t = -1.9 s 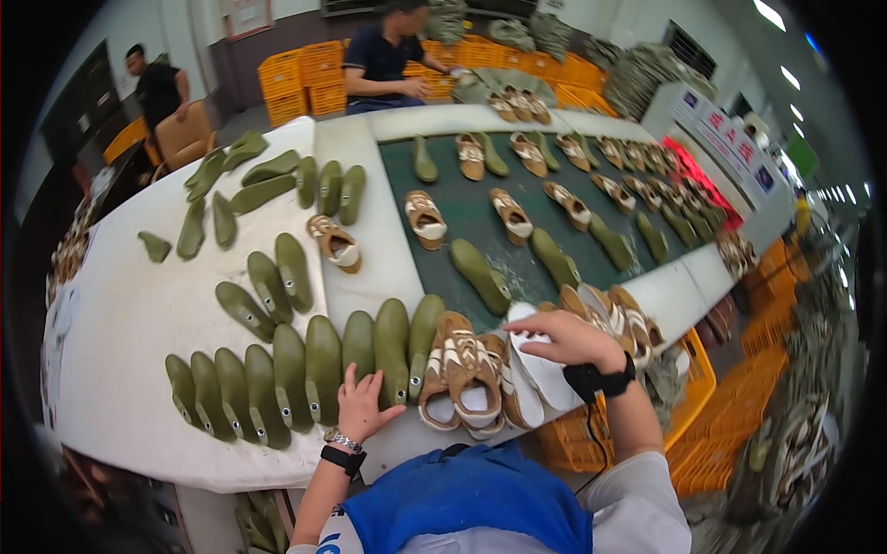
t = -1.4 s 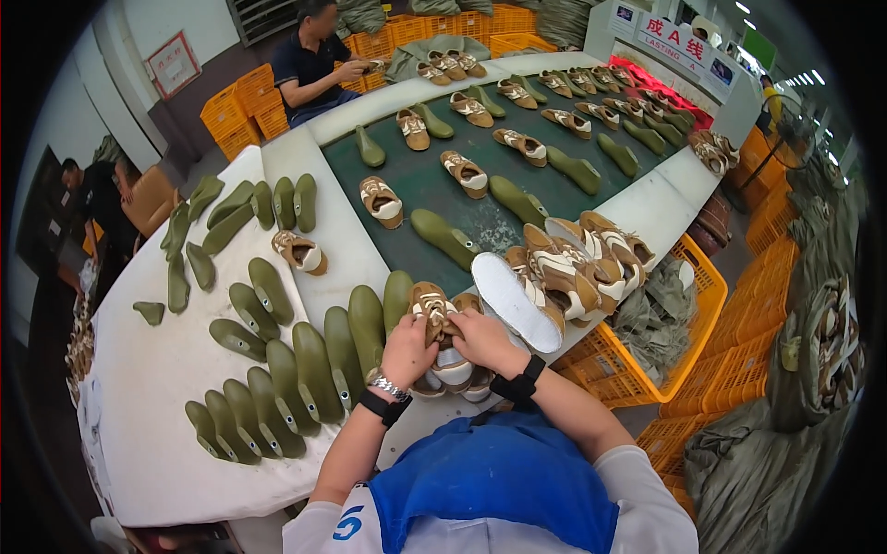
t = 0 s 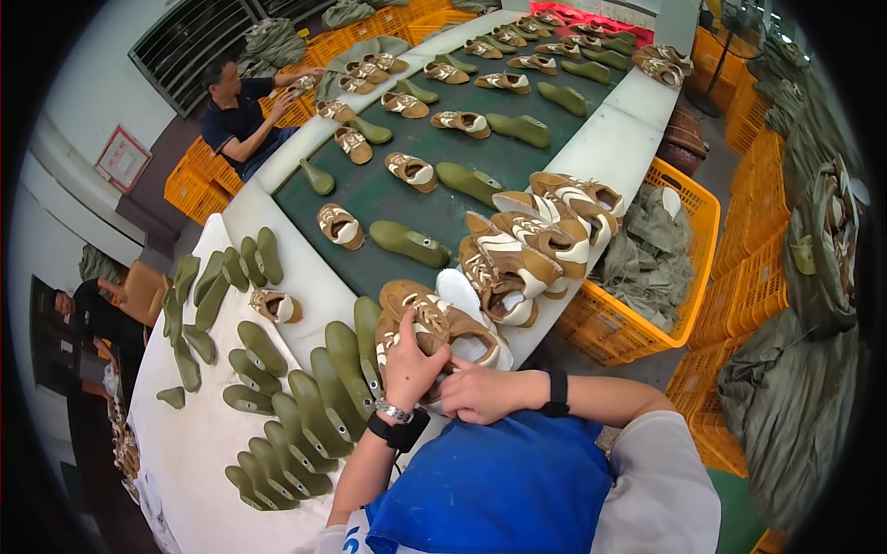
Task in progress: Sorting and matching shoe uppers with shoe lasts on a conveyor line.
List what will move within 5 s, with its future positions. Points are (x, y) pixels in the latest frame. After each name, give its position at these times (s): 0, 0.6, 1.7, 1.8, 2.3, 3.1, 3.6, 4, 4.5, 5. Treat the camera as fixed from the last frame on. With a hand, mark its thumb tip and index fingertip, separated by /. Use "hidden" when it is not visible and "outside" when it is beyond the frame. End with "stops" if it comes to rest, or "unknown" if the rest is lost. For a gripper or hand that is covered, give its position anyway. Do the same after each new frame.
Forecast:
brown and white shoe upper: (437, 325) (391, 306) (380, 302) (386, 300) (414, 322) (410, 260) (483, 253) (483, 253) hidden hidden
brown and white shoe upper: (513, 252) (513, 252) (513, 252) (513, 252) (513, 252) (513, 252) (523, 236) (509, 205) (519, 242) (489, 266)
left hand: (453, 350)/(406, 302) (410, 344)/(379, 309) (376, 343)/(378, 323) (389, 350)/(396, 324) (404, 341)/(410, 331) (435, 311)/(401, 278) (473, 375)/(473, 322) (465, 323)/(461, 282) (497, 330)/(495, 294) (462, 369)/(447, 310)
right hand: (459, 411)/(455, 415) (432, 329)/(415, 302) (428, 339)/(421, 335) (427, 327)/(426, 319) (467, 291)/(466, 270) (485, 305)/(482, 260) (549, 254)/(554, 246) (540, 282)/(542, 268) (533, 264)/(541, 242) (477, 343)/(455, 318)

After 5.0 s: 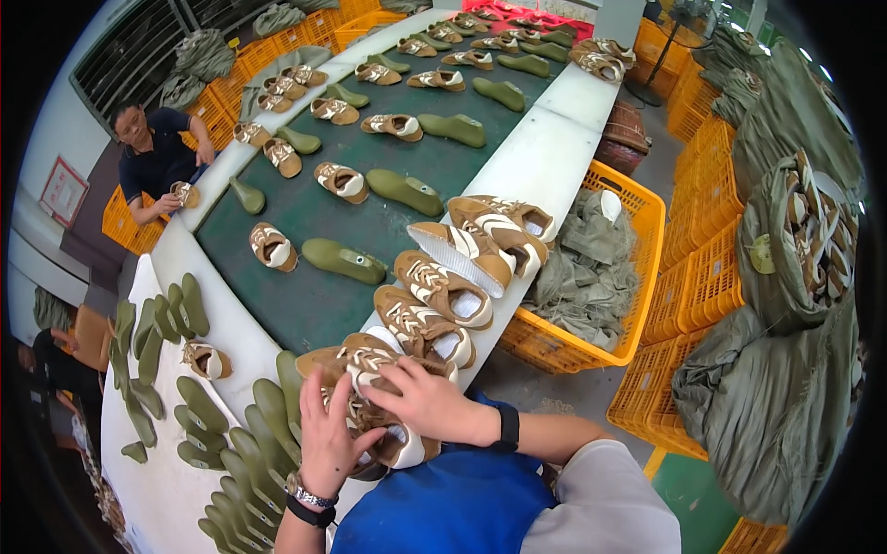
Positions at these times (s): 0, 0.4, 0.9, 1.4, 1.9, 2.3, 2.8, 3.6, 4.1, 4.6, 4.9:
brown and white shoe upper: (374, 367) (401, 379) (398, 356) hidden hidden hidden hidden hidden hidden hidden hidden
brown and white shoe upper: (460, 256) (460, 256) (461, 252) (414, 260) (402, 272) (446, 274) (455, 267) hidden hidden hidden hidden
brown and white shoe upper: (499, 238) (499, 238) (499, 238) (499, 238) (499, 238) (491, 233) (470, 241) (422, 175) (336, 346) (285, 390) (302, 395)
left hand: (383, 433)/(357, 380) (388, 425)/(376, 377) (413, 364)/(420, 309) (418, 310)/(387, 278) (434, 319)/(384, 271) (474, 342)/(458, 289) (477, 322)/(470, 272) (431, 294)/(371, 251) (346, 395)/(318, 383) (289, 448)/(276, 444) (262, 449)/(261, 441)
right hand: (394, 406)/(366, 386) (458, 337)/(448, 326) (507, 270)/(501, 260) (451, 310)/(442, 300) (451, 310)/(439, 279) (515, 243)/(514, 223) (522, 247)/(511, 238) (466, 262)/(473, 250) (363, 387)/(335, 372) (313, 429)/(288, 434) (321, 447)/(314, 458)

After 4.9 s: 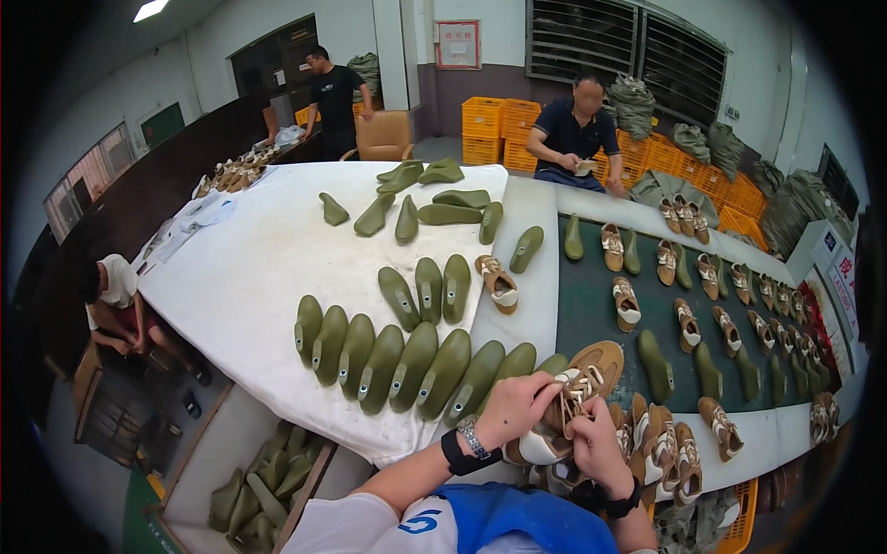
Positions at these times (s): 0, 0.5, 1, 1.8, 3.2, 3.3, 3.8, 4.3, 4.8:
green shoe last: (550, 368) (550, 368) (550, 368) (542, 379) (561, 324) (572, 332) (586, 337) stops
brown and white shoe upper: (575, 395) (605, 387) (653, 448) hidden hidden hidden hidden (653, 433) (662, 419)
left hand: (559, 389)/(556, 384) (584, 406)/(593, 374) (440, 402)/(434, 368) (449, 407)/(440, 375) (434, 410)/(432, 378) (431, 413)/(430, 381) (427, 413)/(427, 383) (431, 404)/(430, 376) (431, 404)/(429, 376)
right hand: (577, 432)/(568, 431) (584, 460)/(597, 443) (682, 466)/(691, 468) (498, 412)/(518, 391) (561, 345)/(571, 327) (572, 349)/(583, 326) (591, 363)/(597, 336) (624, 457)/(636, 448) (644, 449)/(663, 435)

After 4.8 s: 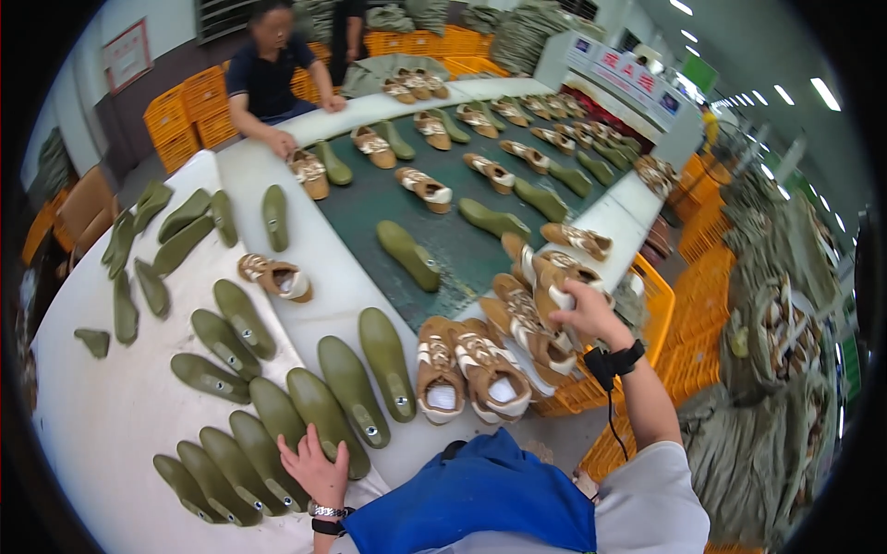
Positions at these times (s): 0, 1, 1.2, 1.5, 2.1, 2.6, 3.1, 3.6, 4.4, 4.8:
green shoe last: (409, 255) (408, 258) (419, 257) (435, 250) stops
green shoe last: (387, 363) (387, 363) (387, 363) (383, 365) (383, 355) (379, 319) (383, 310) stops
green shoe last: (353, 391) (353, 391) (353, 391) (353, 391) (353, 389) (351, 350) (357, 339) stops
green shoe last: (326, 418) (326, 418) (326, 418) (326, 418) (326, 421) (325, 377) (335, 372) stops
green shoe last: (281, 417) (281, 417) (281, 417) (281, 417) (289, 429) (294, 390) (300, 383) (311, 392) stops
green shoe last: (268, 460) (268, 460) (268, 460) (268, 460) (268, 460) (268, 460) (268, 460) (257, 446) (314, 436) (315, 444)
green shoe last: (241, 471) (241, 471) (241, 471) (241, 471) (241, 471) (241, 471) (241, 471) (228, 464) (266, 441) (277, 446)
brown and white shoe upper: (543, 280) (368, 219) stops
left hand: (339, 447)/(308, 428) (346, 456)/(314, 435) (344, 447)/(314, 427) (338, 439)/(309, 423) (343, 441)/(298, 429) (355, 397)/(316, 384) (320, 392)/(288, 382) (299, 459)/(261, 444) (323, 448)/(305, 451) (220, 495)/(202, 500)
right hand: (552, 315)/(556, 292) (420, 259)/(414, 254) (426, 265)/(418, 252) (387, 375)/(369, 349) (356, 411)/(352, 369) (352, 368)/(348, 331) (357, 357)/(353, 320) (365, 356)/(356, 322) stops

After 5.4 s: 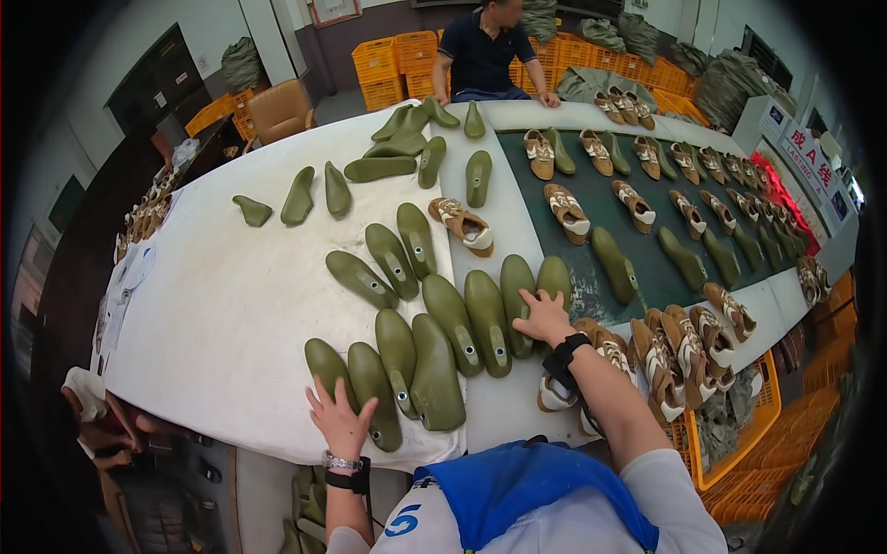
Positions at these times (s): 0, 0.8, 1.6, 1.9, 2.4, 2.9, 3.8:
green shoe last: (328, 374) (355, 386) stops
brown and white shoe upper: (729, 310) (729, 310) (729, 310) (729, 310) (729, 310) (729, 310) (717, 335)
brown and white shoe upper: (689, 353) (689, 353) (689, 353) (689, 353) (689, 353) (680, 354) (642, 365)
left hand: (375, 402)/(344, 382) (417, 256)/(396, 259) (406, 319)/(399, 293) (419, 429)/(423, 390) (432, 419)/(430, 378) (421, 424)/(420, 379) (485, 477)/(467, 441)
right hand: (518, 324)/(525, 291) (515, 330)/(522, 296) (532, 323)/(544, 294) (538, 329)/(544, 296) (528, 326)/(528, 289) (706, 370)/(701, 360) (718, 365)/(716, 366)

